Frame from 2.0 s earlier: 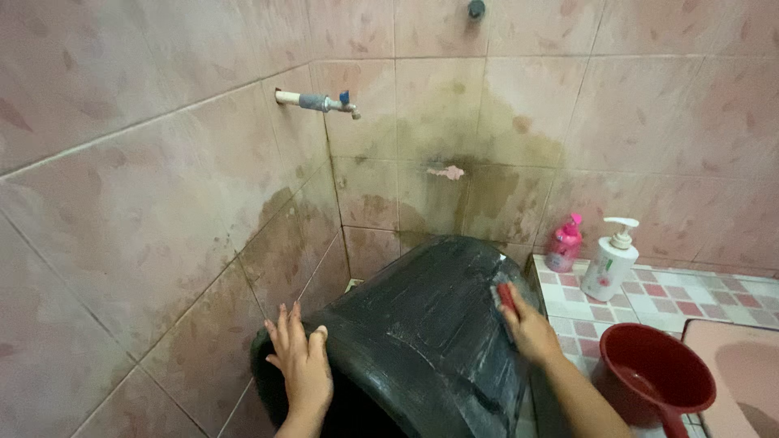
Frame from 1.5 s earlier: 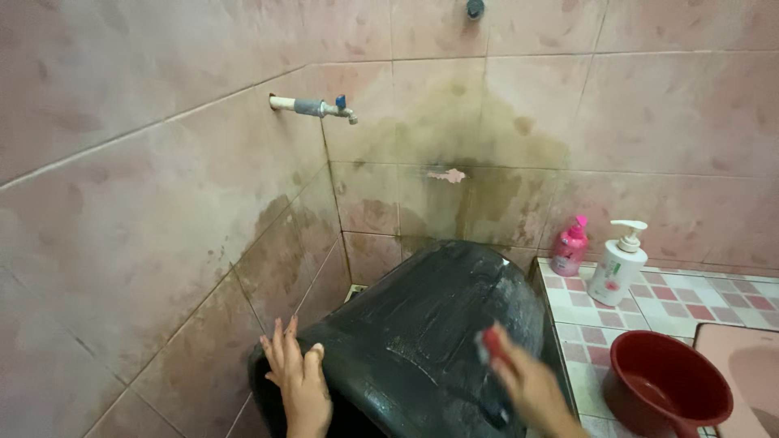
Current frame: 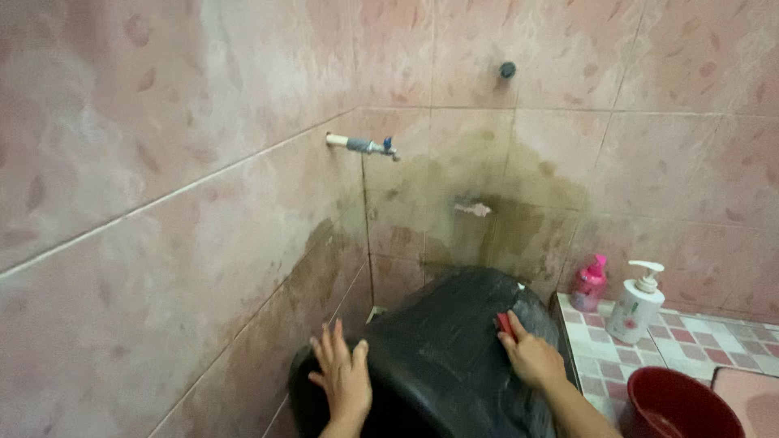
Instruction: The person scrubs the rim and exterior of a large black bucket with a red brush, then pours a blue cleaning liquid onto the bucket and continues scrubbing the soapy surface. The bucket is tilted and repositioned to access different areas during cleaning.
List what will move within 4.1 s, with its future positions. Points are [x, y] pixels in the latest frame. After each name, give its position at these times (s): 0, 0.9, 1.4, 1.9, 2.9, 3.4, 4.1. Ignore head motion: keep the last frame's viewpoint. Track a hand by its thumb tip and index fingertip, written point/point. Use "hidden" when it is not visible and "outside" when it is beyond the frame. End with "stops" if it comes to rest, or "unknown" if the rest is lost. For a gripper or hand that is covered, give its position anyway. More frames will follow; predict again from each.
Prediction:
large black bucket: [432, 365] [428, 405] [441, 410] [447, 389] [446, 347] [447, 341] [455, 344]
red scrub brush: [504, 324] [510, 390] [503, 388] [496, 408] [419, 353] [481, 278] [495, 266]
left hand: [364, 344]/[336, 323] outside/[407, 405] [433, 346]/[361, 336] [401, 335]/[358, 329] [405, 330]/[372, 310] [406, 360]/[380, 316] [407, 355]/[376, 317]
right hand: [501, 334]/[512, 311] [509, 408]/[516, 367] [503, 408]/[510, 366] [494, 428]/[503, 383] [421, 370]/[410, 332] [482, 286]/[484, 270] [493, 274]/[498, 268]

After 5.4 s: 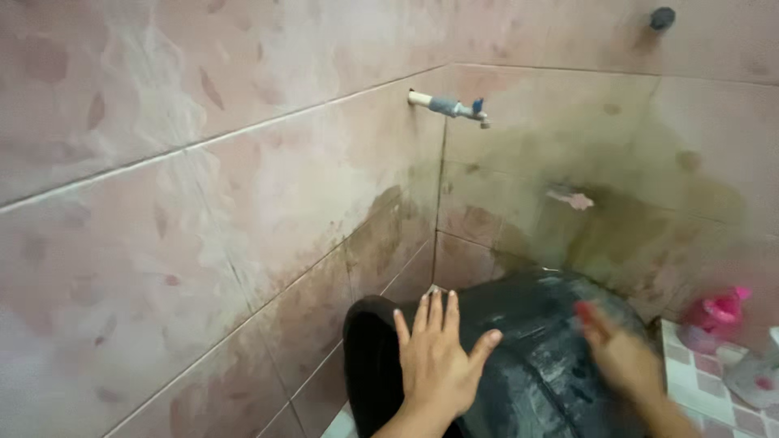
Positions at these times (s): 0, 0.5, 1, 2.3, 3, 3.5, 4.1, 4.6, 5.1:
large black bucket: [499, 365] [495, 360] [491, 364] [483, 396] [492, 411] [492, 411] [484, 402] [478, 388] [484, 371]
red scrub brush: [585, 315] [467, 319] [530, 437] outside outside stops
blue cleaner bottle: hidden hidden hidden outside outside outside [717, 426] [598, 376] [667, 324]
left hand: [494, 327]/[444, 287] [493, 322]/[443, 279] [488, 319]/[437, 278] [494, 324]/[459, 286] outside/[687, 406] outside [491, 326]/[466, 278] [460, 340]/[452, 299] [456, 341]/[452, 302]
right hand: [586, 325]/[590, 296] [475, 331]/[462, 299] [533, 423]/[525, 384] outside outside outside outside/[723, 392] [575, 400]/[579, 358] [626, 330]/[623, 296]

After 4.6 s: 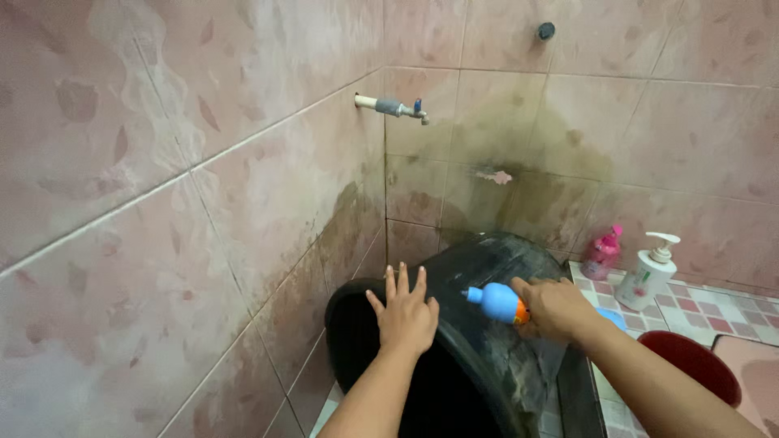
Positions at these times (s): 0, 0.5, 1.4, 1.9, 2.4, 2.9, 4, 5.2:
large black bucket: [450, 338] [453, 324] [459, 323] [463, 318] [456, 325] [456, 338] [462, 355] [466, 323]
red scrub brush: outside outside outside outside outside outside outside [473, 318]
blue cleaner bottle: [536, 311] [576, 265] [613, 288] [607, 254] [589, 325] outside outside hidden
left hand: [432, 301]/[420, 269] [430, 302]/[420, 272] [430, 302]/[421, 272] [430, 301]/[421, 270] [429, 300]/[421, 271] [426, 296]/[420, 269] [509, 333]/[485, 288] [463, 292]/[442, 266]
right hand: [523, 329]/[522, 297] [550, 274]/[545, 248] [585, 294]/[573, 278] [577, 246]/[579, 239] [575, 328]/[591, 298] outside outside [476, 336]/[466, 299]

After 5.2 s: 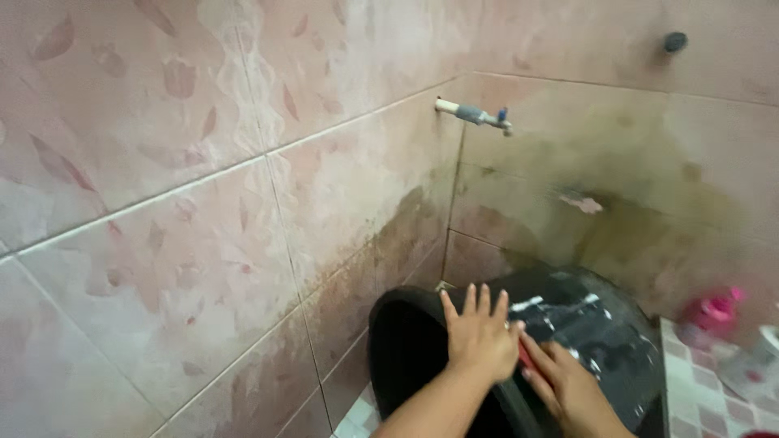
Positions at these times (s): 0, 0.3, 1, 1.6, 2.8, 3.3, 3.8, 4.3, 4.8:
large black bucket: [517, 359] [515, 344] [519, 341] [541, 334] [551, 329] [548, 331] [552, 350] [544, 364] [539, 365]
red scrub brush: [526, 355] [616, 311] [588, 290] [591, 283] [588, 264] [504, 338] [529, 308] [603, 306] [622, 324]
left hand: [520, 324]/[502, 290] [522, 334]/[507, 300] [534, 332]/[504, 277] [552, 353]/[492, 281] [546, 360]/[490, 288] [548, 345]/[499, 280] [539, 327]/[501, 280] stops
right hand: [526, 376]/[523, 333] [612, 327]/[615, 310] [587, 305]/[592, 291] [572, 287]/[577, 278] [584, 269]/[580, 262] [500, 340]/[489, 317] [539, 331]/[533, 307] [600, 320]/[612, 298] [615, 334]/[627, 312]

